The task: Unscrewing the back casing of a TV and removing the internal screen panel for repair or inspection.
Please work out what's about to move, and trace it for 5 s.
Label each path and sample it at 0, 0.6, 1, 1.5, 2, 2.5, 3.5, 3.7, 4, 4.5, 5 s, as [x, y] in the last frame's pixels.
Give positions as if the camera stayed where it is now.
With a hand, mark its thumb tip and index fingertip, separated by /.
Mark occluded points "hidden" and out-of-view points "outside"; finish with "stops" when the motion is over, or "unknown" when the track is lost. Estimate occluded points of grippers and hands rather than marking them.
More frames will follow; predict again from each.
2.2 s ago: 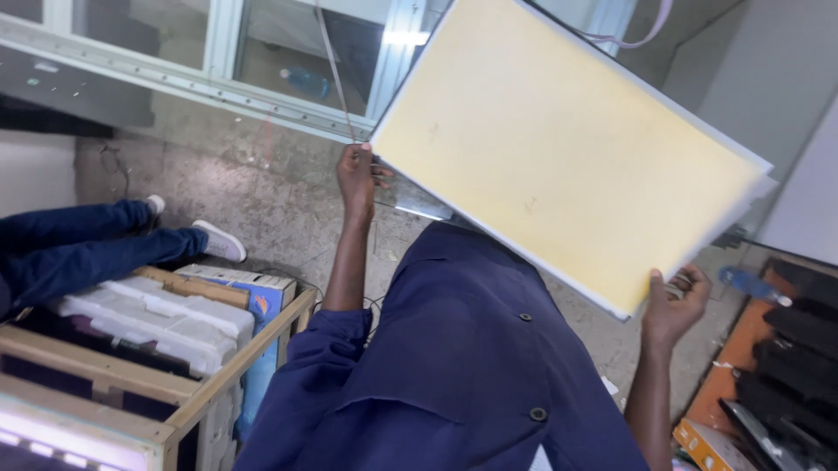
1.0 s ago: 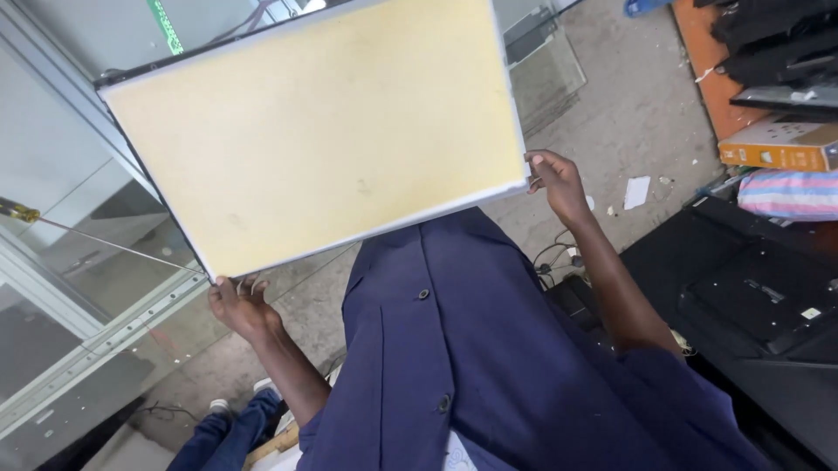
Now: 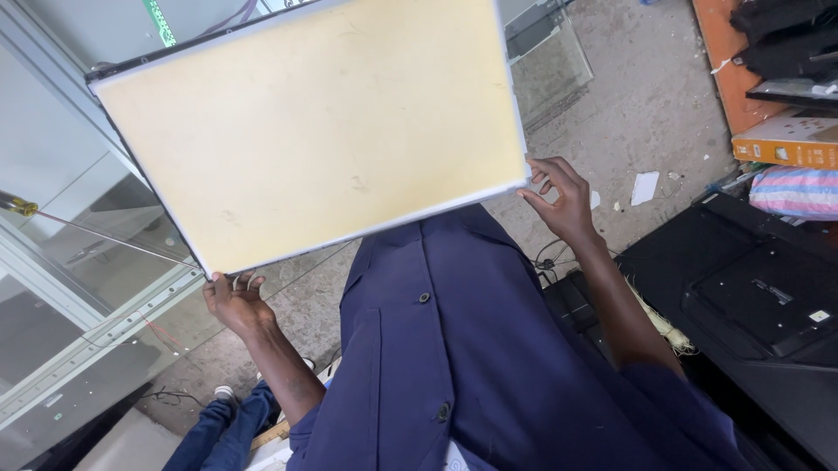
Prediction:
TV body with yellowish screen panel: [317, 126] [318, 125] [318, 124] [328, 127] [328, 129] [333, 136] [326, 140] [323, 139] [325, 141] [333, 157] [325, 140]
left hand: [214, 276]/[217, 278] [212, 277]/[216, 277] [213, 280]/[215, 278] [209, 278]/[215, 276] [207, 276]/[215, 275] [207, 276]/[212, 274] [204, 279]/[213, 277] [204, 279]/[212, 277] [206, 280]/[214, 277] [184, 277]/[195, 272] [115, 193]/[133, 187]
right hand: [520, 191]/[527, 159] [520, 188]/[522, 172] [524, 191]/[527, 172] [538, 158]/[538, 136] [509, 12]/[495, 11] outside outside outside outside [494, 1]/outside [525, 77]/[529, 61]

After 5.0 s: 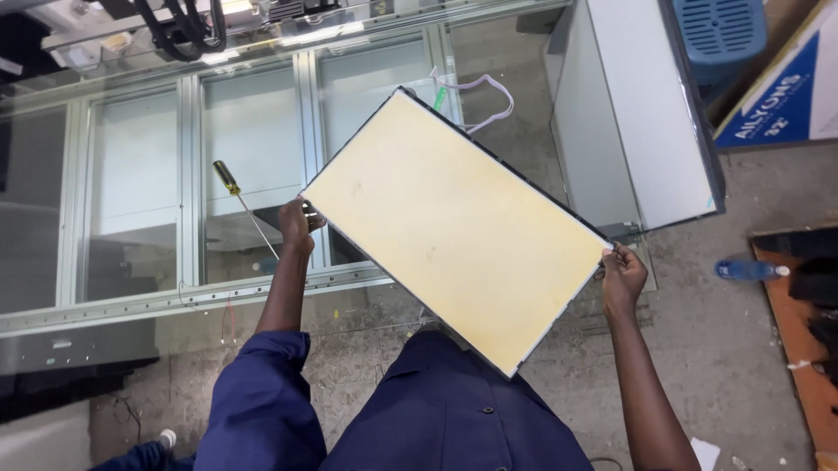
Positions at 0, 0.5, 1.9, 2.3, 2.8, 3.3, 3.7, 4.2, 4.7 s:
TV body with yellowish screen panel: [453, 228] [419, 230] [460, 190] [409, 218] stops
left hand: [300, 201]/[310, 204] [318, 148]/[314, 143] [480, 183]/[492, 185] [572, 386]/[574, 387] [606, 380]/[608, 387] [650, 401]/[648, 389] outside outside outside
right hand: [606, 256]/[612, 249] [498, 360]/[505, 357] [443, 352]/[440, 327] [472, 342]/[468, 311] [534, 411]/[532, 403] [499, 458]/[509, 422] outside outside outside

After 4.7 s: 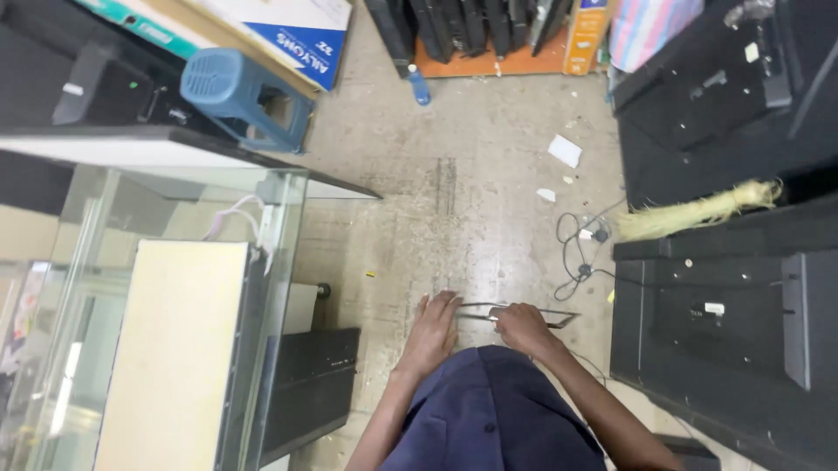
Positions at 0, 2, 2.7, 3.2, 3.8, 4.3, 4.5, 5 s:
black plastic bezel frame: [513, 315] hidden [222, 285] [251, 295] [257, 307] [259, 325] [258, 326] [277, 324]
right hand: [502, 321]/[505, 326] [72, 317]/[55, 310] [108, 215]/[144, 218] [175, 239]/[197, 241] [173, 257]/[176, 248] [168, 262]/[167, 255] [163, 263]/[162, 257] [203, 238]/[206, 241]

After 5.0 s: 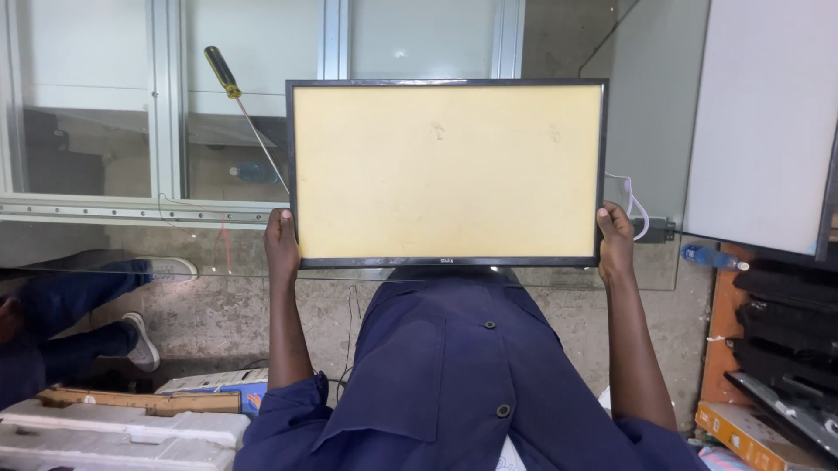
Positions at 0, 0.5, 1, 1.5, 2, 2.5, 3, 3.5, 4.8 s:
TV body with yellowish screen panel: [446, 173] [440, 171] [448, 177] [452, 176] [445, 179] [454, 168] [462, 169] [445, 178] [458, 191]
black plastic bezel frame: [446, 173] [440, 171] [447, 177] [451, 176] [441, 179] [449, 167] [456, 167] [439, 175] [456, 188]
left hand: [279, 214]/[296, 219] [276, 211]/[290, 216] [279, 169]/[289, 166] [275, 166]/[283, 164] [269, 95]/[276, 116] [270, 94]/[284, 102] [273, 89]/[288, 102] [321, 79]/[314, 70] [422, 85]/[415, 91]
right hand: [603, 206]/[594, 200] [602, 200]/[597, 198] [599, 154]/[587, 159] [600, 153]/[592, 165] [562, 89]/[567, 84] [294, 78]/[296, 73] [301, 93]/[303, 96] [392, 81]/[396, 93] [510, 85]/[512, 91]

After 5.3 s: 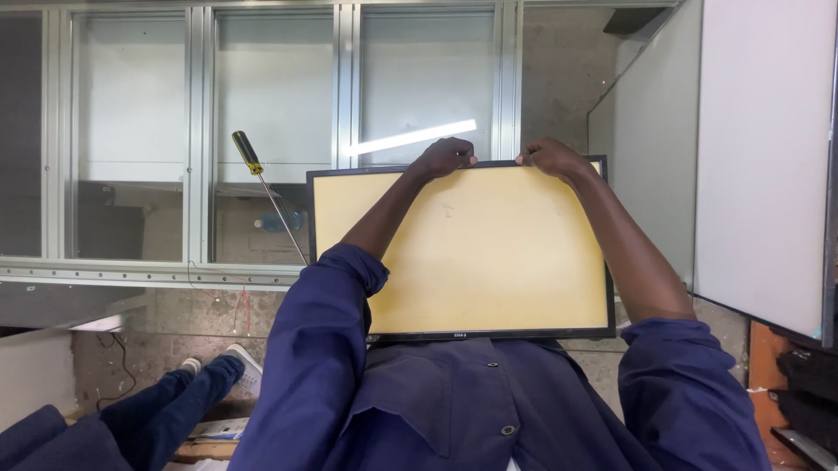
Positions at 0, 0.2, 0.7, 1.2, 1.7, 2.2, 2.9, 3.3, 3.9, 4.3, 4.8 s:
TV body with yellowish screen panel: [462, 251] [463, 250] [463, 251] [467, 247] [464, 245] [461, 244] [469, 238] [479, 243] [449, 239] [453, 245] [457, 248]
black plastic bezel frame: [462, 251] [463, 250] [463, 251] [467, 247] [464, 245] [461, 244] [469, 238] [479, 243] [449, 239] [453, 245] [457, 248]
left hand: [479, 158]/[472, 163] [479, 160]/[473, 163] [484, 160]/[479, 164] [523, 153]/[513, 156] [555, 153]/[540, 157] [565, 155]/[551, 159] [573, 153]/[558, 159] [537, 180]/[533, 163] [305, 307]/[303, 311] [301, 322]/[307, 326] [293, 305]/[303, 315]
right hand: [519, 158]/[524, 166] [514, 156]/[516, 165] [495, 164]/[495, 166] [615, 160]/[613, 159] [610, 162]/[603, 171] [592, 147]/[590, 159] [614, 204]/[599, 219] [614, 241]/[603, 253] [611, 286]/[595, 304] [601, 287]/[592, 304] [609, 288]/[609, 312]

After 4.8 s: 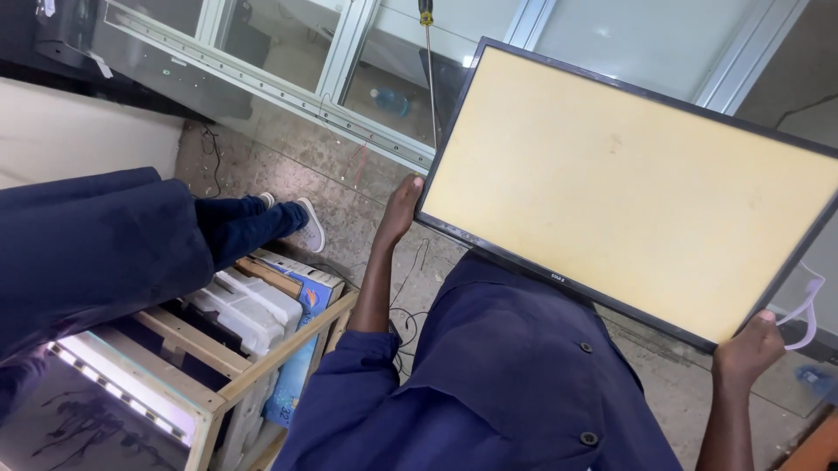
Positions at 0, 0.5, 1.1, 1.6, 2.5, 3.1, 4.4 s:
TV body with yellowish screen panel: [621, 194] [630, 200] [627, 192] [622, 182] [658, 180] [665, 185] [597, 131]
black plastic bezel frame: [621, 194] [630, 200] [627, 192] [622, 182] [662, 168] [667, 169] [597, 131]
left hand: [421, 178]/[422, 192] [449, 128]/[441, 147] [427, 219]/[425, 216] [436, 208]/[422, 200] [435, 157]/[413, 138] [423, 159]/[400, 110] [389, 138]/[404, 112]
right hand: [770, 314]/[753, 338] [765, 319]/[750, 339] [711, 336]/[713, 335] [750, 338]/[755, 335] outside outside [680, 300]/[662, 310]

